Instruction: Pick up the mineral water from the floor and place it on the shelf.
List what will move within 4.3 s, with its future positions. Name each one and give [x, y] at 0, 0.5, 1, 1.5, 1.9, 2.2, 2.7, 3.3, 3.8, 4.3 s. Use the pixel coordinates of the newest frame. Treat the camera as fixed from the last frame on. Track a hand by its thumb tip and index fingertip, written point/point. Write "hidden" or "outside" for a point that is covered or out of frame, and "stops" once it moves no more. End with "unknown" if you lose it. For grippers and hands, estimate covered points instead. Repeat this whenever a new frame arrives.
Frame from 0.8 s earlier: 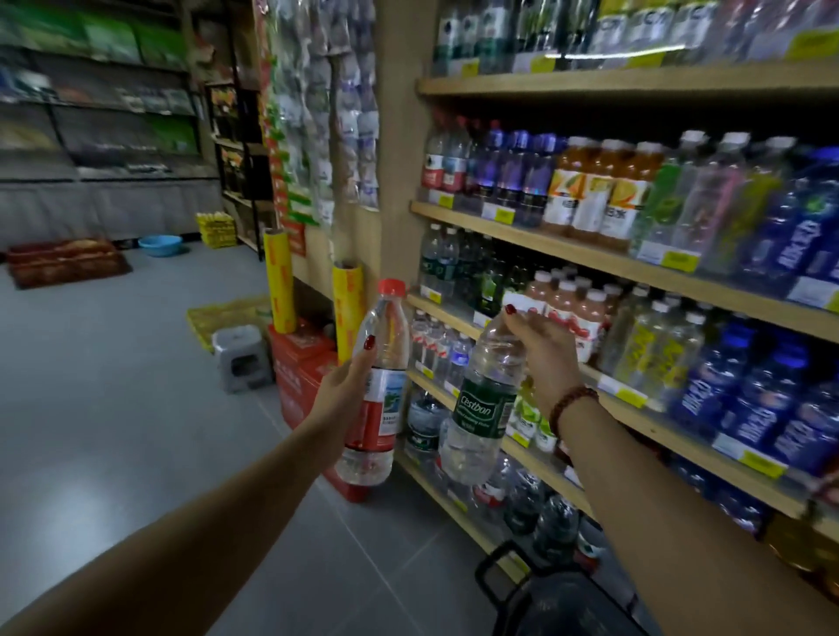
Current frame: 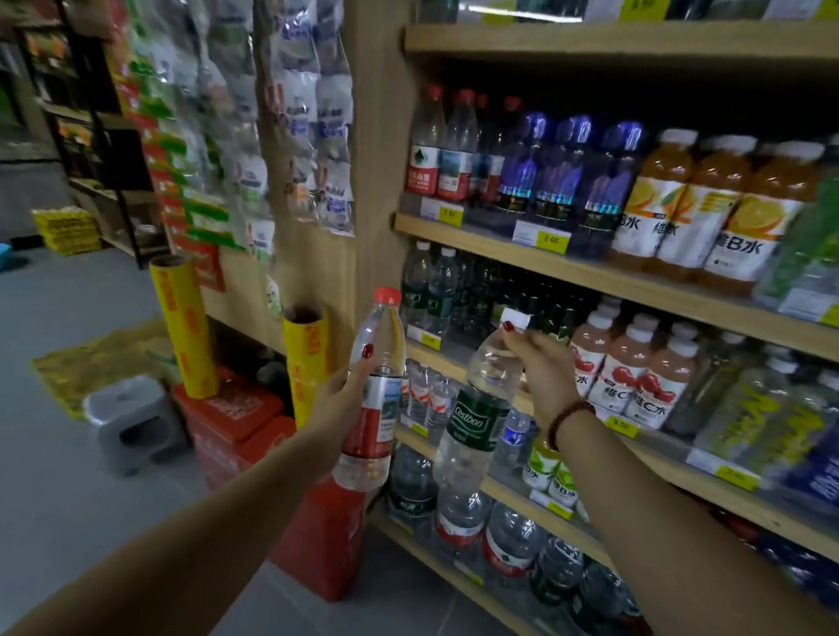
red-capped water bottle with red label: [371, 392] [392, 343] [399, 311] [397, 307] [401, 309] [404, 305] [400, 299] [409, 264] [441, 184] [467, 139]
white-capped water bottle with green label: [481, 404] [470, 347] [467, 308] [467, 306] [470, 311] [473, 314] [466, 306] stops
left hand: [374, 350]/[386, 368] [397, 315]/[403, 329] [401, 288]/[408, 306] [400, 286]/[399, 303] [400, 281]/[404, 301] [406, 282]/[411, 294] [404, 276]/[408, 290] [408, 238]/[425, 257] [429, 168]/[436, 175] [442, 213]/[440, 208]
right hand: [503, 328]/[493, 337] [482, 284]/[477, 292] [483, 261]/[488, 258] [469, 265]/[474, 264] [469, 274]/[474, 286] [459, 288]/[484, 279] [449, 285]/[471, 288] [411, 233]/[418, 238] [440, 145]/[447, 151] [466, 102]/[475, 113]

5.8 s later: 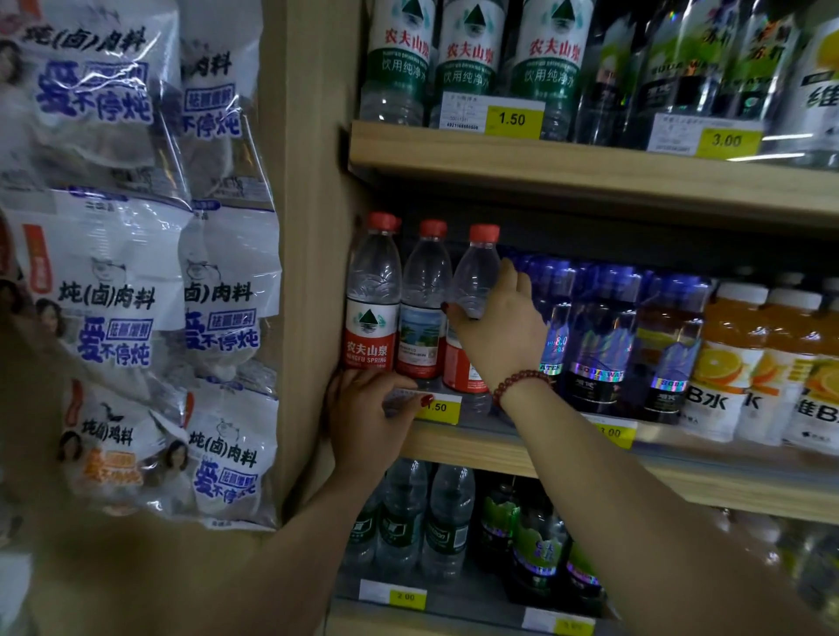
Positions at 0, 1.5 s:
right hand: [450, 300]/[504, 256] [467, 375]/[491, 345]

